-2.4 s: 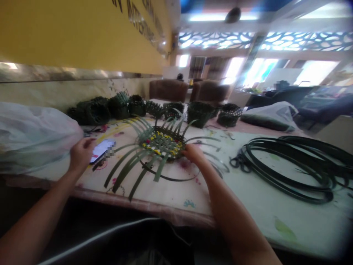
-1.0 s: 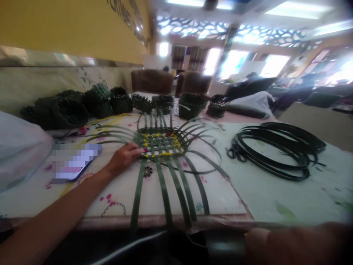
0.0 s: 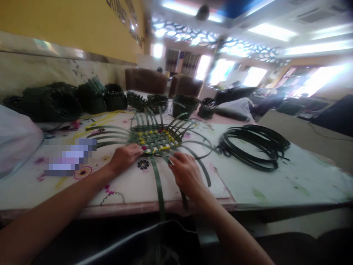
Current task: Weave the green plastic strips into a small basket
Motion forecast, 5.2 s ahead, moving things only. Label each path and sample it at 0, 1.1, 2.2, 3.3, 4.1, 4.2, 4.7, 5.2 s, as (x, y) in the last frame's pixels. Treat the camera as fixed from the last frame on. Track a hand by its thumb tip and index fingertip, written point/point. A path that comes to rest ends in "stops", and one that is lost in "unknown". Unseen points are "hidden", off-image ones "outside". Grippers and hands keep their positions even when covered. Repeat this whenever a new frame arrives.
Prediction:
long green weaving strip: (203, 156) (200, 157) (216, 158) (173, 169) (172, 162) (172, 162) (171, 163) (166, 162)
left hand: (143, 153)/(144, 153) (144, 157)/(145, 154) (151, 155)/(148, 157) unknown
right hand: (171, 164)/(168, 161) (156, 159)/(156, 162) (175, 173)/(171, 170) (165, 162)/(163, 159) (176, 160)/(170, 159) (176, 159)/(171, 160) (174, 164)/(169, 158) (171, 162)/(169, 154)

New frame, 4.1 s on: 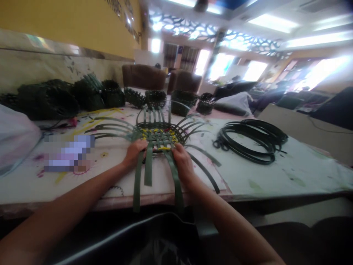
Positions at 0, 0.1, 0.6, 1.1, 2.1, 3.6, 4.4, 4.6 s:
long green weaving strip: (170, 156) (170, 156) (168, 157) (163, 156) (223, 92) hidden (190, 121) (193, 121)
right hand: (174, 154)/(168, 154) (174, 154)/(169, 155) (172, 158)/(167, 153) (169, 157)/(167, 149) (166, 161)/(172, 174) unknown

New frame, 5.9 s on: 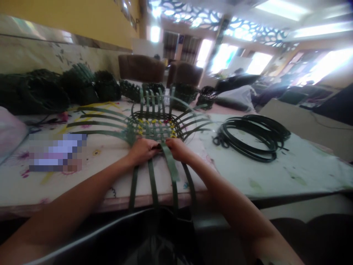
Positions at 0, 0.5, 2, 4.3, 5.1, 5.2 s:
long green weaving strip: (193, 118) (197, 119) (243, 178) (236, 178) (248, 179) (284, 74)
left hand: (159, 150)/(159, 152) (159, 148)/(159, 149) (157, 150)/(157, 151) (168, 146)/(163, 150) stops
right hand: (164, 149)/(164, 153) (169, 149)/(166, 150) (172, 149)/(171, 150) (192, 161)/(184, 160) (162, 198)/(165, 203) (185, 126)/(185, 141)

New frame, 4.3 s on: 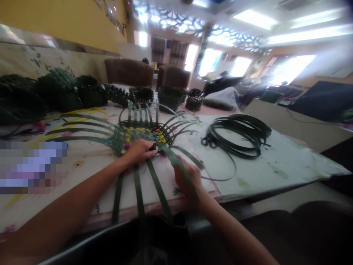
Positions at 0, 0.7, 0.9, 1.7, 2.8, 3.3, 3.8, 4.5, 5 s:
long green weaving strip: (223, 180) (225, 185) (245, 82) (205, 31) (230, 179) (231, 175) (232, 172) (209, 155) (197, 145)
left hand: (156, 152)/(151, 156) (155, 150)/(153, 153) (155, 150)/(152, 154) (155, 149)/(151, 153) (156, 152)/(154, 153) (156, 152)/(154, 154) (154, 155)/(158, 153) (124, 133)/(127, 130) (135, 152)/(139, 153)
right hand: (181, 166)/(174, 164) (141, 214)/(145, 218) (161, 134)/(164, 149) (175, 82)/(176, 99) (179, 161)/(173, 154) unknown

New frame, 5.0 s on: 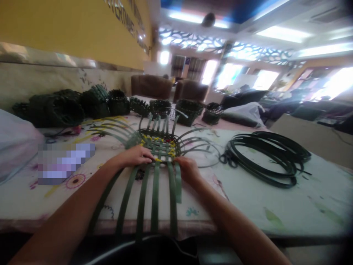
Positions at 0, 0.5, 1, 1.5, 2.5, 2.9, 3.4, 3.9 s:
left hand: (151, 162)/(155, 163) (152, 160)/(153, 163) (154, 163)/(155, 164) (154, 163)/(159, 163) (149, 157)/(154, 151) (131, 136)/(131, 135) (133, 138)/(133, 138) (132, 138)/(133, 138)

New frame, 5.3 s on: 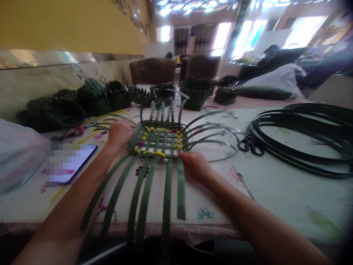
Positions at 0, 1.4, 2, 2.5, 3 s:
left hand: (135, 129)/(137, 129) (165, 159)/(166, 162) (169, 159)/(169, 160) (176, 159)/(178, 155) (178, 155)/(176, 155)
right hand: (183, 162)/(181, 165) (182, 164)/(180, 167) (181, 161)/(180, 162) (179, 157)/(179, 158) (185, 155)/(181, 157)

